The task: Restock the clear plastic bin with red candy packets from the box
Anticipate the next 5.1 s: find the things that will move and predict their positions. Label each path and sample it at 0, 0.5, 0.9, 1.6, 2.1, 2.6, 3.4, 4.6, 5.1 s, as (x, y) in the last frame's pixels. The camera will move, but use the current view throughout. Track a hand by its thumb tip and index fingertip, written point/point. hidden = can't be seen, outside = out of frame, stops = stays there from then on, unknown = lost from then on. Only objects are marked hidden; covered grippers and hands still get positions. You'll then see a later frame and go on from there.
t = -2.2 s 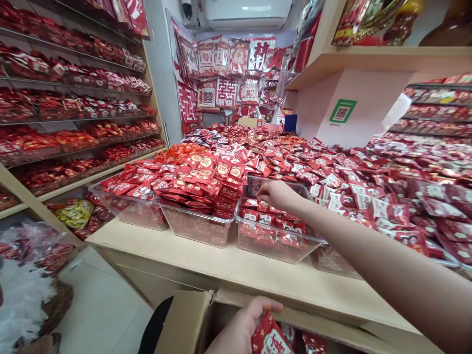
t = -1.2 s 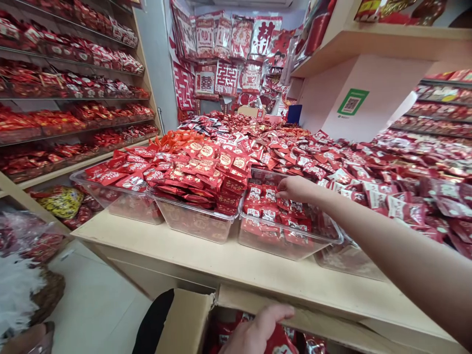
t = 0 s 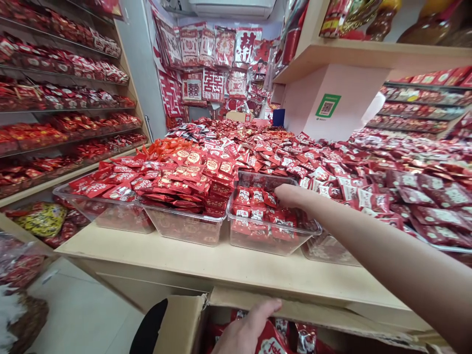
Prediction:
red candy packet with white label: (278, 340) (284, 335) (296, 322) (290, 191) (272, 206) (273, 211) hidden hidden hidden
right hand: (281, 205)/(277, 202) (274, 204)/(268, 206) (311, 344)/(283, 290) (290, 200)/(297, 196) (272, 214)/(274, 195) (279, 218)/(275, 203) (286, 205)/(283, 202) (279, 196)/(275, 197) (269, 201)/(267, 194)

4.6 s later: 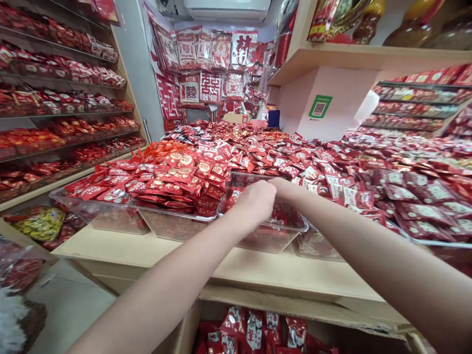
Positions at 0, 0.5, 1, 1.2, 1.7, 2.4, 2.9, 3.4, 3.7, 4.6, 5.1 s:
red candy packet with cartoon couple: hidden hidden hidden hidden hidden hidden hidden hidden (323, 350) (308, 312) (287, 194)
left hand: (265, 202)/(269, 200) (259, 201)/(258, 197) (253, 200)/(251, 195) (256, 201)/(257, 193) (259, 204)/(260, 198) (263, 204)/(264, 197) (275, 187)/(287, 184) outside (303, 317)/(309, 287) (296, 292)/(292, 297) (276, 285)/(275, 268)
right hand: (270, 196)/(267, 197) (261, 201)/(259, 194) (262, 202)/(260, 195) (262, 198)/(261, 192) (268, 193)/(269, 197) (272, 188)/(273, 192) outside/(256, 338) unknown

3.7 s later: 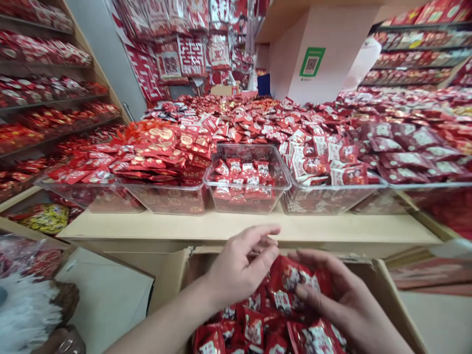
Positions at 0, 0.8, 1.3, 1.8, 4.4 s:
red candy packet with cartoon couple: (296, 278) (282, 251) (269, 158) hidden hidden
left hand: (277, 255)/(284, 232) (270, 236)/(268, 242) (255, 235)/(256, 223) (263, 253)/(269, 236) (237, 173)/(234, 168)
right hand: (299, 286)/(294, 259) (300, 246)/(298, 258) (269, 143)/(267, 146) unknown

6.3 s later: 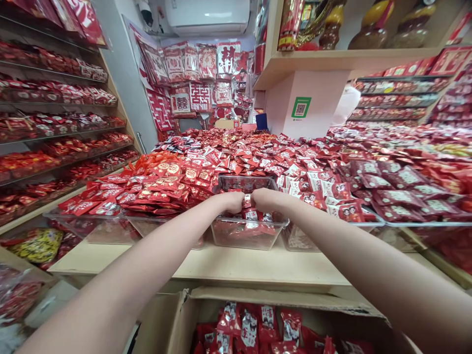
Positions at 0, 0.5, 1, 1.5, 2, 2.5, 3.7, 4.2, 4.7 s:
right hand: (262, 207)/(257, 208) (253, 199)/(250, 199) (262, 198)/(259, 200) (228, 201)/(229, 197) (221, 197)/(223, 190) (224, 190)/(223, 187) (223, 206)/(224, 200) (225, 195)/(225, 193) (228, 196)/(228, 198)

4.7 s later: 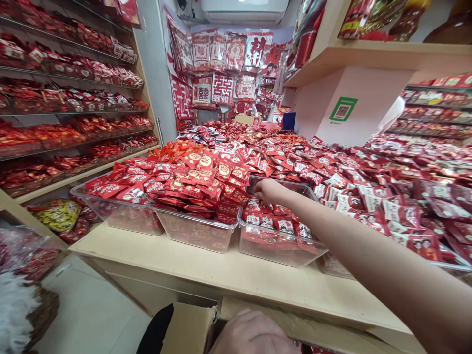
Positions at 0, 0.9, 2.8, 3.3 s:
left hand: outside outside outside (288, 351)/(311, 353)
right hand: (257, 197)/(255, 198) (284, 211)/(281, 206) (286, 209)/(284, 206) (273, 208)/(274, 201)

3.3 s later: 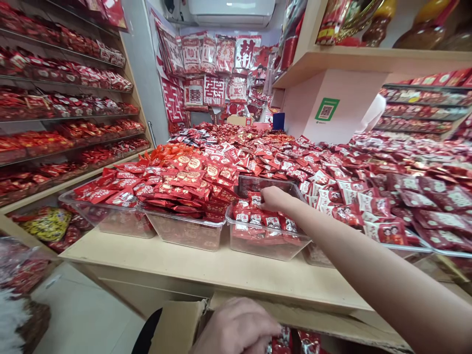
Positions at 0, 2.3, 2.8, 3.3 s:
red candy packet with cartoon couple: hidden hidden (321, 320) (321, 295)
left hand: (267, 334)/(286, 334) (336, 272)/(356, 269) (339, 347)/(323, 286) (314, 308)/(309, 279)

